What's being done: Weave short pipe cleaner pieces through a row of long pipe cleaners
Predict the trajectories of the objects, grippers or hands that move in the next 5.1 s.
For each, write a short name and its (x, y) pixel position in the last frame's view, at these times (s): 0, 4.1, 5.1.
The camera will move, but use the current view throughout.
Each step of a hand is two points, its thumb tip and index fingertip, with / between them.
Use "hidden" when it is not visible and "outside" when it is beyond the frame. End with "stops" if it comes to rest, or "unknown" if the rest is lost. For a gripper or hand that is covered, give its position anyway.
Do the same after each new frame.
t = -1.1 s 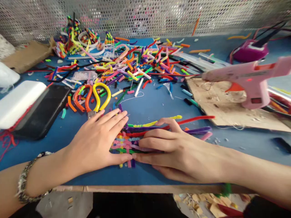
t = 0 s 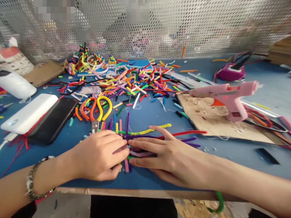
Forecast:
short light pink pipe cleaner piece: hidden (146, 33) (135, 137)
woven row of long multicolored pipe cleaners: (134, 147) (128, 139) (132, 141)
left hand: (123, 159)/(127, 153) (114, 108)/(115, 101) (124, 153)/(127, 125)
right hand: (149, 163)/(129, 164) (145, 18)/(133, 27) (140, 135)/(134, 138)

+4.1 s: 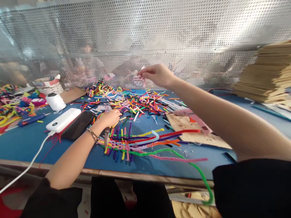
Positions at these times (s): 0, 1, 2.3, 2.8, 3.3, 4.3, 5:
short light pink pipe cleaner piece: (143, 79) (137, 138) (136, 134) (135, 137) (135, 135) (136, 140) (136, 141)
woven row of long multicolored pipe cleaners: (132, 145) (135, 147) (140, 151) (140, 151) (140, 152) (140, 156) (139, 157)
left hand: (122, 120)/(123, 115) (129, 151)/(131, 131) (131, 149)/(129, 134) (131, 149)/(130, 134) (132, 149)/(132, 134) (127, 145)/(132, 146) (127, 145)/(132, 144)
right hand: (142, 74)/(136, 76) (140, 136)/(137, 140) (135, 132)/(138, 136) (136, 133)/(133, 136) (136, 131)/(136, 136) (135, 134)/(137, 138) (135, 136)/(137, 140)

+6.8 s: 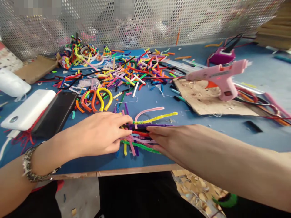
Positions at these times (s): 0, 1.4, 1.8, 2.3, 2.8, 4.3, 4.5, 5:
short light pink pipe cleaner piece: (144, 112) (143, 111) (137, 112) (135, 112) stops
left hand: (119, 138)/(128, 136) (120, 147)/(130, 136) (121, 150)/(131, 137) (121, 152)/(134, 126) (118, 151)/(132, 124) (122, 151)/(135, 127) (121, 150)/(136, 126) (120, 149)/(138, 128)
right hand: (161, 140)/(151, 146) (139, 125)/(137, 130) (138, 131)/(135, 137) (140, 131)/(135, 138) (146, 126)/(140, 129) (146, 131)/(143, 139) (145, 124)/(141, 130) (150, 126)/(145, 133)

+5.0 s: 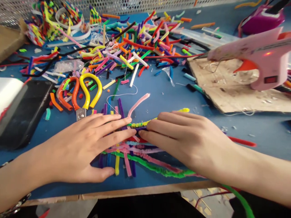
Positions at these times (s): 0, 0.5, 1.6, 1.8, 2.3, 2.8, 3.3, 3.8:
short light pink pipe cleaner piece: (130, 113) (130, 113) (130, 113) (130, 113) (130, 117) (126, 117) stops
left hand: (110, 160)/(133, 133) (110, 160)/(133, 138) (107, 159)/(131, 138) (107, 160)/(131, 138) (111, 161)/(130, 139) (108, 160)/(130, 137) (110, 162)/(131, 132) (109, 161)/(131, 133)
right hand: (152, 136)/(143, 138) (146, 135)/(146, 141) (146, 134)/(142, 136) (140, 138)/(141, 141) (140, 141)/(142, 151) (150, 142)/(148, 147) (147, 154)/(144, 155) (148, 140)/(149, 146)

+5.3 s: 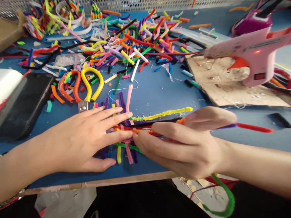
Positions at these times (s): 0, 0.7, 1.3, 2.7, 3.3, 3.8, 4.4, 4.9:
left hand: (113, 155)/(132, 134) (112, 154)/(132, 134) (116, 157)/(135, 130) (119, 158)/(135, 132) (113, 153)/(134, 135) (112, 155)/(135, 138) (116, 155)/(135, 137) (115, 156)/(134, 137)
right hand: (152, 133)/(141, 146) (139, 146)/(138, 149) (156, 136)/(145, 136) (152, 132)/(144, 133) (146, 132)/(147, 134) (147, 136)/(141, 136) (151, 143)/(147, 155) (147, 150)/(149, 158)

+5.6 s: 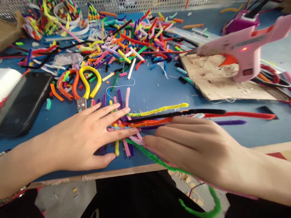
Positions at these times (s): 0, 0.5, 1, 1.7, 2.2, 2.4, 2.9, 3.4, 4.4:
left hand: (112, 151)/(135, 131) (113, 150)/(132, 126) (116, 149)/(128, 128) (114, 149)/(129, 131) (113, 148)/(130, 132) (113, 149)/(130, 134) (114, 149)/(125, 131) (115, 147)/(131, 134) (117, 150)/(132, 134)
right hand: (155, 142)/(150, 148) (156, 138)/(153, 145) (156, 138)/(154, 147) (153, 138)/(153, 143) (159, 138)/(144, 138) (154, 136)/(142, 138) (148, 131)/(144, 136) (148, 129)/(144, 136) (160, 141)/(151, 150)

